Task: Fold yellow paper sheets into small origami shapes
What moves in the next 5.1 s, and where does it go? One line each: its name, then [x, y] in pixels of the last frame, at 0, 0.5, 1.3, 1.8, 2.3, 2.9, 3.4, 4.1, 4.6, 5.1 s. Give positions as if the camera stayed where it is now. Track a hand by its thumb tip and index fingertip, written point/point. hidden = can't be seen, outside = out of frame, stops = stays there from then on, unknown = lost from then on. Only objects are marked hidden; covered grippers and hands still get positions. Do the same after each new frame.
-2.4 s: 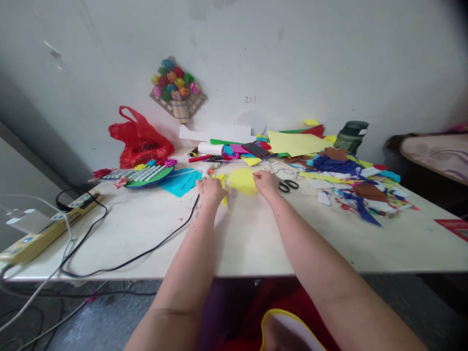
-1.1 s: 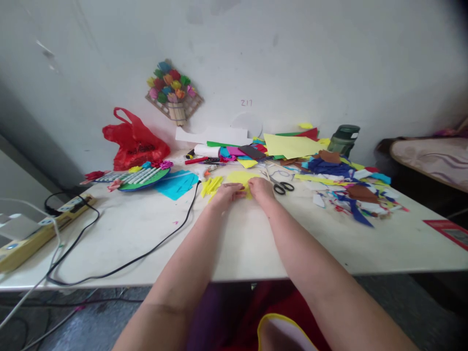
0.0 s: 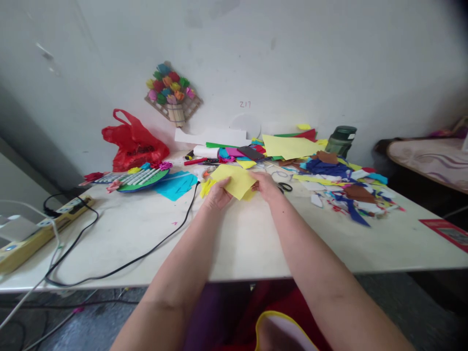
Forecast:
yellow square paper sheet: [235, 180] [235, 182] [242, 195] [242, 197] [242, 197] [242, 198] [243, 198] [244, 198] [244, 199] [244, 202]
left hand: [232, 178]/[233, 172] [225, 175]/[223, 173] [230, 182]/[231, 185] [236, 189]/[233, 190] [234, 186]/[236, 183] [231, 185]/[236, 180] [232, 187]/[235, 184] [234, 189]/[236, 181] [236, 192]/[239, 184] [236, 190]/[238, 189]
right hand: [249, 171]/[249, 175] [248, 177]/[248, 179] [246, 187]/[249, 189] [246, 188]/[244, 187] [248, 186]/[243, 181] [248, 187]/[242, 181] [249, 186]/[243, 183] [247, 184]/[244, 181] [245, 183]/[247, 188] [244, 185]/[248, 190]

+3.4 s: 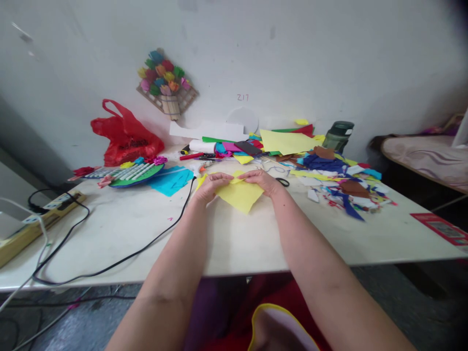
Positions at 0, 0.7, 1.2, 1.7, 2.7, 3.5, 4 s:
right hand: [245, 182]/[239, 178] [244, 179]/[241, 176] [242, 179]/[244, 183] [241, 180]/[245, 186] [244, 183]/[237, 180] [244, 177]/[239, 178] [238, 180]/[242, 184]

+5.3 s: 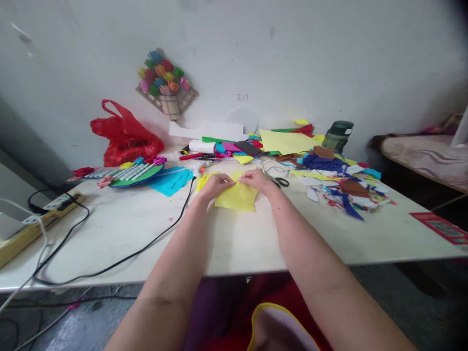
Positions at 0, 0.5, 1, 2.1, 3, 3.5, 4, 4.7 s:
yellow square paper sheet: [237, 196] [238, 197] [237, 193] [236, 188] stops
left hand: [236, 183]/[232, 186] [237, 186]/[232, 189] [236, 180]/[231, 183] [232, 173]/[231, 177] [232, 173]/[231, 176] [231, 174]/[227, 182] [229, 174]/[227, 181] [226, 174]/[225, 180]
right hand: [238, 180]/[243, 184] [238, 179]/[244, 185] [244, 167]/[243, 175] [235, 183]/[233, 179] [235, 187]/[234, 180] [234, 183]/[235, 180] [238, 174]/[237, 175] [238, 174]/[234, 171]

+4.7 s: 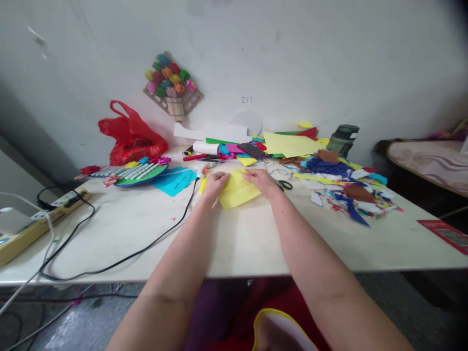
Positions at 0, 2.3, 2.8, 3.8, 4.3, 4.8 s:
right hand: [242, 176]/[238, 172] [243, 183]/[234, 180] [240, 180]/[244, 185] [237, 187]/[246, 190] [240, 182]/[244, 186] [239, 183]/[244, 186]

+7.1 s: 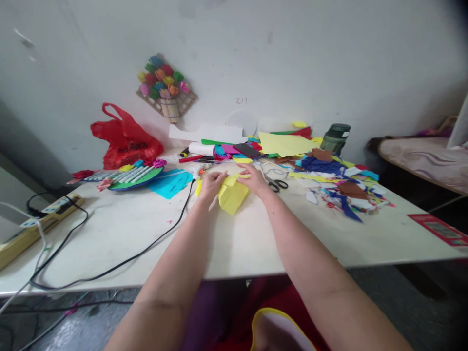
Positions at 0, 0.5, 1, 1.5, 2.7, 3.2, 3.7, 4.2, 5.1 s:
yellow square paper sheet: [233, 194] [234, 198] [234, 199] [234, 197] [232, 196] [231, 197] [229, 197] [230, 200] [229, 185]
left hand: [227, 173]/[227, 179] [231, 177]/[229, 186] [231, 180]/[226, 186] [221, 175]/[227, 179] [224, 181]/[221, 184] [228, 181]/[225, 186] [228, 180]/[224, 185] [229, 179]/[221, 187] [216, 168]/[213, 180]
right hand: [239, 180]/[235, 165] [238, 181]/[232, 179] [240, 179]/[234, 181] [235, 180]/[239, 184] [232, 182]/[238, 185] [230, 184]/[237, 185] [230, 181]/[237, 186] [230, 183]/[240, 187] [229, 177]/[229, 180]

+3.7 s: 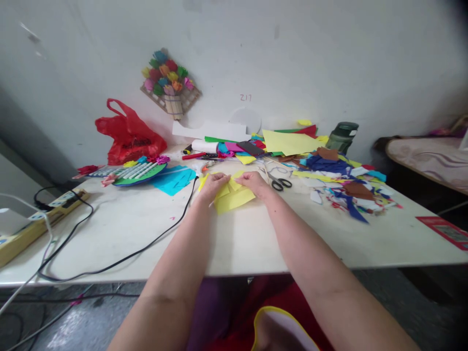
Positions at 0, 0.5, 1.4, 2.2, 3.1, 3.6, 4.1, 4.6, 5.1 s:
yellow square paper sheet: [233, 195] [233, 198] [233, 182] [237, 184] [236, 183] [236, 185] [235, 186] stops
left hand: [231, 177]/[227, 183] [232, 176]/[224, 185] [219, 165]/[216, 177] [226, 169]/[223, 178] [224, 170]/[224, 177] [223, 171]/[224, 176] [224, 171]/[223, 177] [225, 171]/[223, 177] [227, 170]/[221, 180]
right hand: [234, 179]/[240, 183] [233, 181]/[244, 185] [233, 175]/[233, 178] [234, 177]/[236, 178] [238, 174]/[236, 173] [237, 173]/[234, 169] [238, 177]/[234, 172] [239, 179]/[233, 175] [237, 181]/[232, 177]

